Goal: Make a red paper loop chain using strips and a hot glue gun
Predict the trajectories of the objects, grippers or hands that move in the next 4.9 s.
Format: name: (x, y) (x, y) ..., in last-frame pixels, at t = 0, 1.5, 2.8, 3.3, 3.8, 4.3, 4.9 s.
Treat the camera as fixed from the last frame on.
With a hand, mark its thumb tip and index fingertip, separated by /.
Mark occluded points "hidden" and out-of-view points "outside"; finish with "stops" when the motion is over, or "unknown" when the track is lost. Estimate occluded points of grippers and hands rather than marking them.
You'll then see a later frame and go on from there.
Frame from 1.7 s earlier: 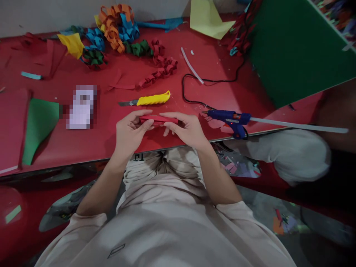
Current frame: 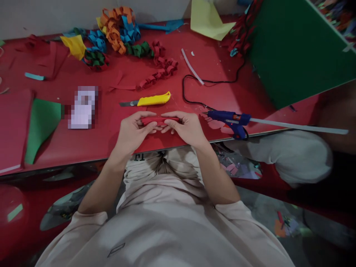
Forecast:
red paper sheet: (160, 121) (160, 121) (159, 125) (160, 131) (162, 131) stops
left hand: (160, 123)/(156, 115) (157, 119)/(153, 114) (158, 124)/(157, 120) (160, 129)/(158, 126) (155, 128)/(160, 128) (156, 141)/(157, 134) (154, 152)/(158, 137)
right hand: (163, 121)/(161, 117) (165, 120)/(162, 118) (164, 125)/(159, 120) (164, 126)/(161, 129) (168, 129)/(166, 134) (171, 130)/(173, 128) (178, 140)/(171, 130)

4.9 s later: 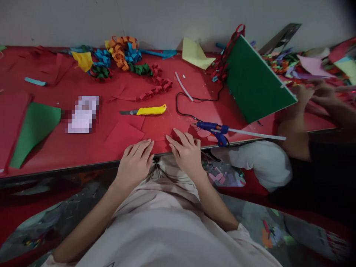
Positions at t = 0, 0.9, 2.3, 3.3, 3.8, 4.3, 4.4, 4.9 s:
red paper sheet: (160, 139) (159, 138) (153, 137) (139, 133) (146, 140) (162, 135) (163, 134) (168, 129)
left hand: (151, 156)/(155, 143) (150, 143)/(153, 138) (149, 135)/(147, 133) (130, 140)/(120, 122) (141, 137)/(139, 136) (157, 138)/(158, 133) (156, 137)/(160, 131) (164, 127)/(165, 126)
right hand: (173, 146)/(167, 137) (167, 138)/(166, 135) (159, 139)/(159, 136) (148, 132)/(147, 133) (150, 138)/(150, 138) (171, 136)/(167, 134) (170, 137)/(168, 132) (190, 144)/(186, 140)

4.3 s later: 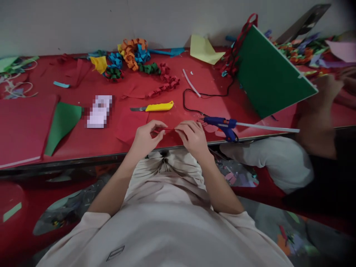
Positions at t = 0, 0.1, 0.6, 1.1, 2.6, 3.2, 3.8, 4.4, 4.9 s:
red paper sheet: (169, 129) (169, 128) (175, 124) (183, 120) (180, 120) (180, 121) (179, 130) (178, 135) (171, 137)
blue hot glue gun: (221, 125) (221, 125) (221, 125) (218, 121) (205, 121) (220, 118) stops
left hand: (164, 131)/(165, 127) (164, 131)/(167, 126) (171, 122)/(172, 121) (174, 123)/(179, 118) (171, 123)/(176, 121) (170, 122)/(175, 121) (167, 130)/(167, 127) (175, 138)/(174, 135) (163, 142)/(168, 137)
right hand: (177, 130)/(174, 128) (177, 131)/(175, 126) (196, 138)/(192, 134) (214, 126)/(215, 126) (204, 128)/(204, 124) (216, 124)/(216, 124) (190, 142)/(191, 134) (180, 135)/(178, 133) (179, 139)/(175, 134)

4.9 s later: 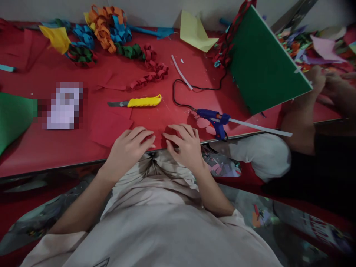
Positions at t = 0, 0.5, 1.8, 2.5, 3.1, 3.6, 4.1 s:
red paper sheet: (159, 138) (160, 140) (153, 143) (156, 77) (113, 79) (110, 83) (110, 83)
red paper sheet: (111, 128) (111, 128) (111, 128) (111, 128) (116, 129) (119, 135) (135, 133)
left hand: (150, 145)/(155, 138) (145, 152)/(154, 139) (140, 146)/(142, 142) (121, 147)/(123, 132) (113, 146)/(116, 132) (108, 145)/(110, 134) (125, 135)/(114, 118)
right hand: (168, 141)/(163, 135) (176, 143)/(171, 134) (161, 146)/(158, 148) (162, 76)/(161, 80) (114, 63)/(114, 58) (148, 101)/(143, 96) (141, 129)/(145, 127)

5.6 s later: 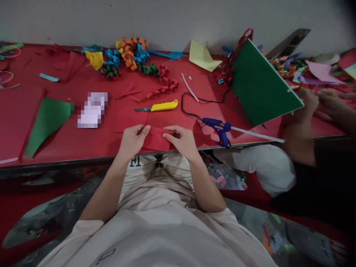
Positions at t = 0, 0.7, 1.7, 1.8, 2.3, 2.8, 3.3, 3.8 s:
left hand: (149, 127)/(146, 137) (156, 133)/(154, 132) (159, 149)/(158, 138) (161, 146)/(158, 136) (160, 142)/(155, 139) (156, 129)/(148, 122) (156, 132)/(151, 122) (157, 131)/(154, 130)
right hand: (163, 135)/(162, 130) (161, 134)/(160, 134) (169, 129)/(166, 128) (168, 130)/(165, 128) (166, 131)/(163, 130) (161, 137)/(162, 126) (164, 133)/(164, 127) (163, 135)/(164, 125)

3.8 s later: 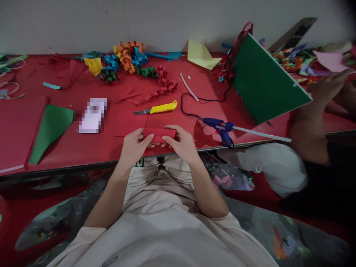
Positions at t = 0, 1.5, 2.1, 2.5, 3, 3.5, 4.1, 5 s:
left hand: (156, 134)/(153, 133) (153, 133)/(152, 134) (159, 134)/(158, 136) (158, 135)/(159, 137) (159, 137)/(154, 132) (155, 135)/(156, 133) (160, 135)/(157, 135) (152, 136)/(151, 135)
right hand: (162, 138)/(164, 128) (164, 135)/(162, 132) (163, 135)/(162, 139) (166, 137)/(163, 139) (171, 133)/(165, 134) (173, 135)/(165, 132) (166, 138)/(163, 131) (165, 142)/(163, 135)

